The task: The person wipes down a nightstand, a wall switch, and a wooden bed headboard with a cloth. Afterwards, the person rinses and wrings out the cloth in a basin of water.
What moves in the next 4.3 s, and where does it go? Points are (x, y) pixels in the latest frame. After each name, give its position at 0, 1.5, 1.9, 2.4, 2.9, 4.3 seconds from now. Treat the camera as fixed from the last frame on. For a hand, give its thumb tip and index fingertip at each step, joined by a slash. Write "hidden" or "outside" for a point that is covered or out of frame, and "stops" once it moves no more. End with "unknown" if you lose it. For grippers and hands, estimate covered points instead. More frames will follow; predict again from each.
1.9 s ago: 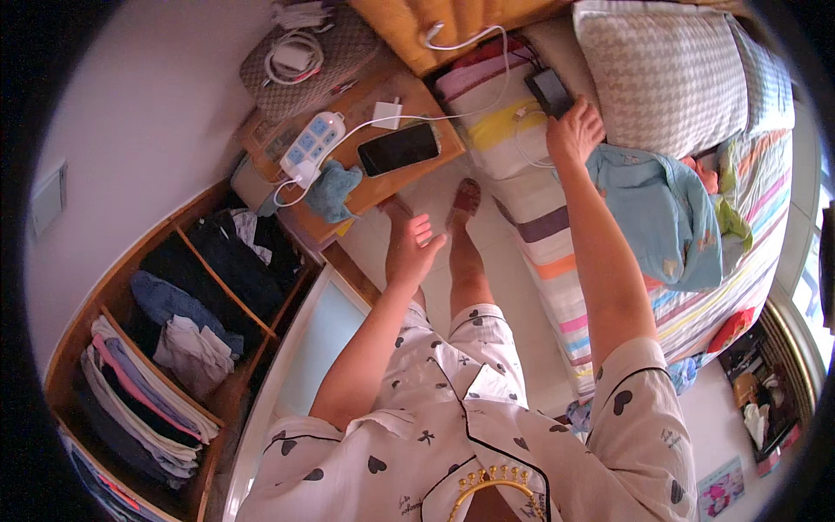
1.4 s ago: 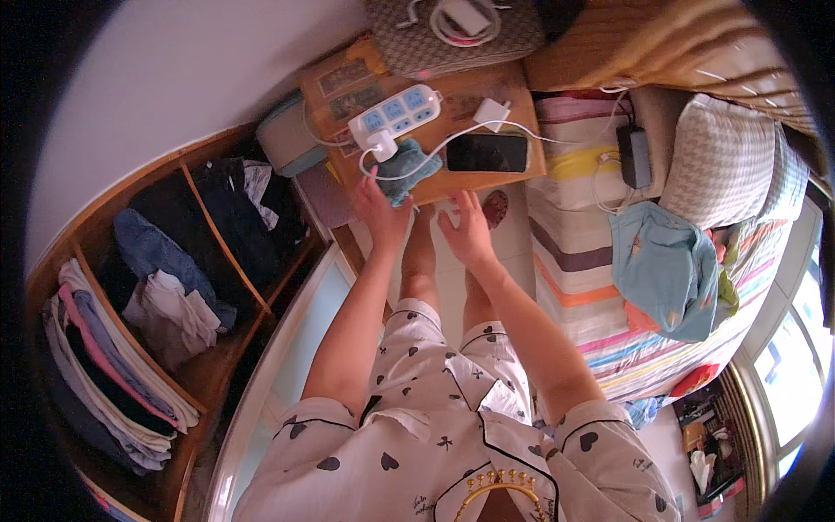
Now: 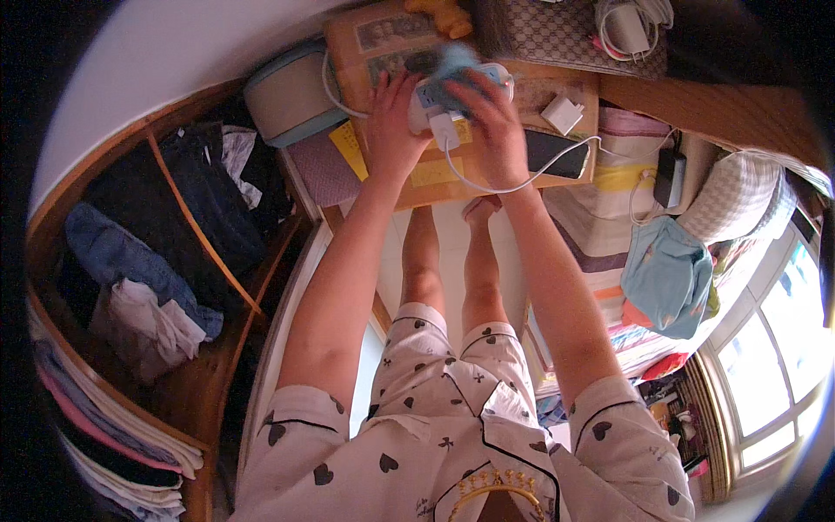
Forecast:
blue-gray cleaning cloth: (450, 72) (410, 71) (381, 28) (426, 94) (428, 181) (420, 185)
white and blue power strip: (459, 98) (414, 111) (389, 83) (395, 59) (396, 79) (399, 50)
left hand: (437, 131)/(415, 76) (394, 151)/(361, 98) (375, 135)/(337, 75) (373, 100)/(349, 47) (373, 112)/(355, 63) (361, 84)/(360, 29)
right hand: (460, 122)/(452, 88) (397, 131)/(408, 86) (358, 62)/(353, 24) (390, 137)/(376, 103) (432, 212)/(406, 194) (435, 210)/(410, 204)

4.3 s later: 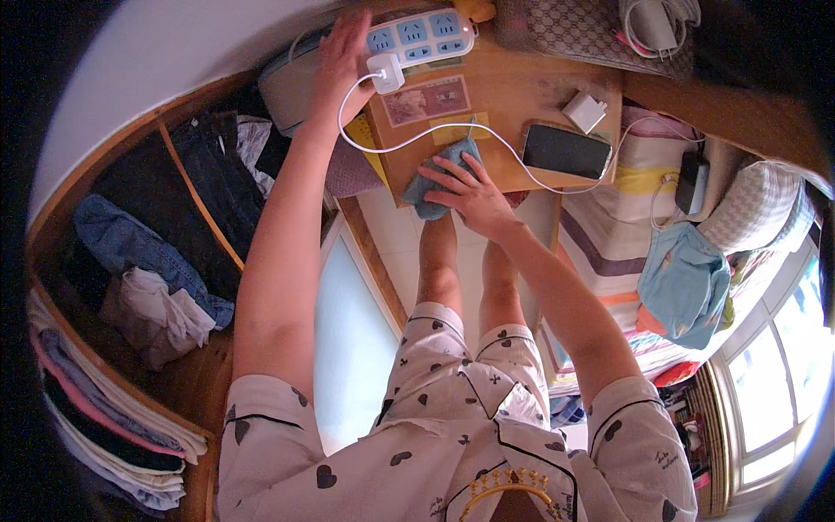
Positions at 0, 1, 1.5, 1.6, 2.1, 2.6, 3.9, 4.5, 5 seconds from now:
blue-gray cleaning cloth: (440, 179) (572, 231) (574, 233) (564, 237) (523, 230) (435, 170) (448, 97) (597, 123) (564, 159)
black smartphone: (566, 151) (566, 151) (566, 151) (566, 151) (586, 126) (531, 145) (486, 162) (519, 146) (557, 125)
white charger block: (584, 111) (584, 111) (584, 111) (580, 110) (604, 96) hidden (482, 113) (514, 99) (547, 76)
left hand: (380, 74)/(377, 19) (527, 180)/(562, 141) (525, 160)/(575, 122) (521, 158)/(564, 118) (545, 146)/(577, 85) (521, 204)/(500, 93) (464, 205)/(457, 115) (491, 180)/(492, 100) (522, 152)/(537, 85)
right hand: (454, 205)/(428, 198) (589, 239)/(580, 212) (594, 241)/(579, 215) (583, 242)/(569, 216) (520, 238)/(534, 209) (429, 201)/(416, 171) (452, 146)/(441, 122) (586, 152)/(599, 121) (536, 191)/(550, 152)

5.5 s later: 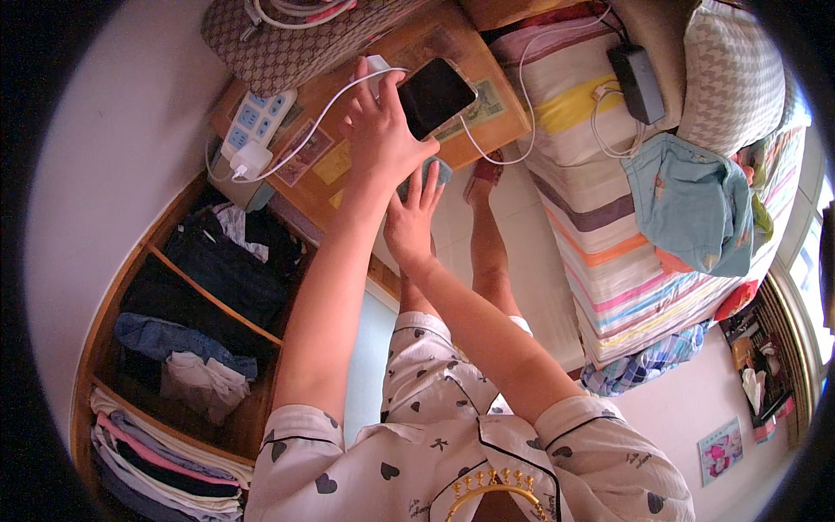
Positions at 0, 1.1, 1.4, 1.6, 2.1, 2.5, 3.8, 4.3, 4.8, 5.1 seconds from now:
blue-gray cleaning cloth: (428, 176) (351, 226) (379, 243) (404, 246) (483, 296) (114, 467) hidden hidden hidden hidden
black smartphone: (434, 98) (399, 126) stops
white charger block: (377, 69) (362, 85) stops
left hand: (428, 136)/(401, 74) outside/(708, 516) unknown
right hand: (392, 204)/(382, 173) (363, 248)/(335, 235) (395, 245)/(371, 226) (421, 251)/(395, 223) (549, 298)/(473, 232) unknown

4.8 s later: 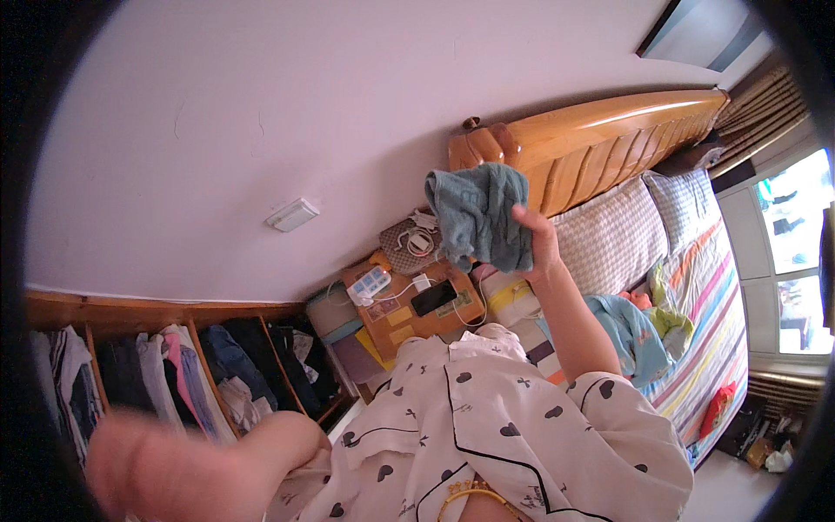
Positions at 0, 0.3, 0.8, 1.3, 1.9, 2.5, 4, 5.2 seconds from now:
blue-gray cleaning cloth: (479, 215) (456, 265) (459, 249) (463, 157) (530, 133) (526, 133) (475, 269) (475, 298)
left hand: (166, 503)/(121, 476) (431, 274)/(424, 246) (434, 254)/(420, 241) (452, 175)/(425, 151) unknown
right hand: (514, 205)/(477, 194) (484, 243)/(453, 250) (499, 226)/(495, 218) (481, 146)/(489, 123) (535, 138)/(534, 115) (507, 136)/(513, 119) (472, 287)/(457, 281) (481, 309)/(470, 289)

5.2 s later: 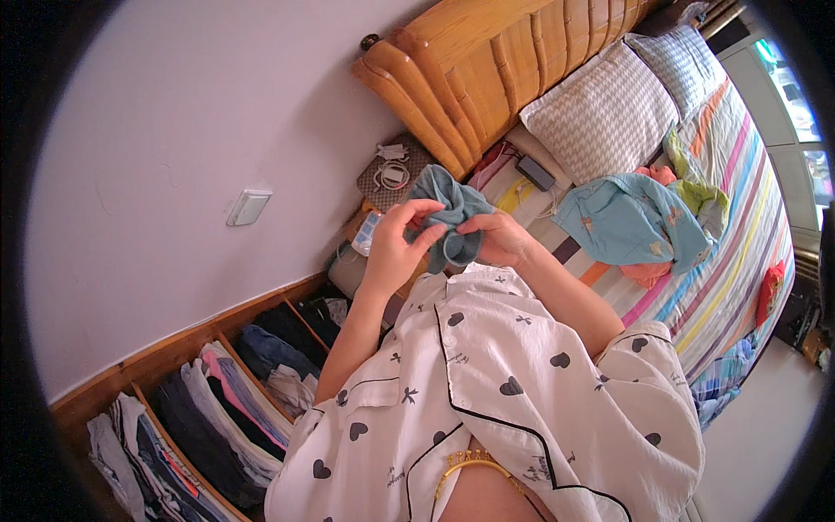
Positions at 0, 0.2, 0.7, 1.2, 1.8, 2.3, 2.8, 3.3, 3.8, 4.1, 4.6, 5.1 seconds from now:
blue-gray cleaning cloth: (449, 215) (442, 208) (463, 206) (470, 221) (455, 219) (479, 162) (477, 158) (405, 85) (440, 139) (448, 159) (423, 119) (441, 126)
left hand: (443, 235)/(439, 205) (388, 204)/(388, 189) (395, 194)/(398, 185) (440, 212)/(456, 212) (410, 186)/(463, 176) (485, 195)/(480, 155) (416, 60)/(433, 34) (387, 26)/(406, 17) (423, 52)/(440, 29) (425, 58)/(443, 27) (430, 59)/(447, 29) (413, 83)/(443, 78)
right hand: (460, 225)/(443, 207) (473, 217)/(454, 203) (491, 204)/(458, 193) (472, 186)/(452, 195) (460, 208)/(450, 201) (514, 165)/(488, 165) (497, 137)/(478, 130) (378, 93)/(401, 57) (431, 136)/(453, 118) (453, 148)/(471, 143) (415, 115)/(449, 94) (430, 116)/(457, 100)

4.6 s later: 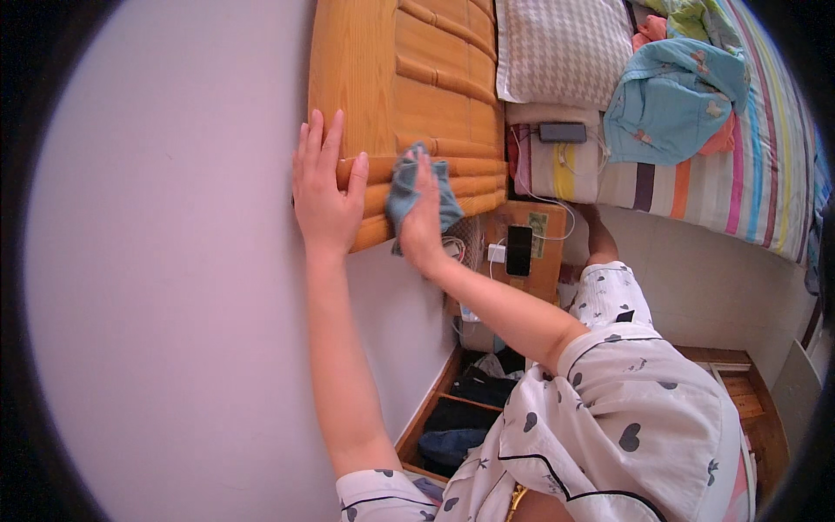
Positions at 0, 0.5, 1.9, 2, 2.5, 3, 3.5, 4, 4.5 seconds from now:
blue-gray cleaning cloth: (420, 196) (442, 183) (439, 158) (411, 148) (431, 129) (477, 139) (483, 149) (409, 132) (400, 98)
left hand: (362, 154)/(343, 113) (373, 192)/(392, 160) (365, 186)/(371, 135) (367, 186)/(372, 133) (365, 195)/(371, 142) (364, 197)/(368, 146) (359, 196)/(364, 147) (362, 186)/(361, 132) (365, 191)/(366, 139)
right hand: (410, 197)/(418, 152) (423, 184)/(431, 145) (424, 162)/(437, 123) (392, 160)/(404, 113) (409, 126)/(426, 85) (471, 119)/(489, 103) (479, 121)/(487, 126) (390, 128)/(404, 92) (378, 94)/(394, 55)

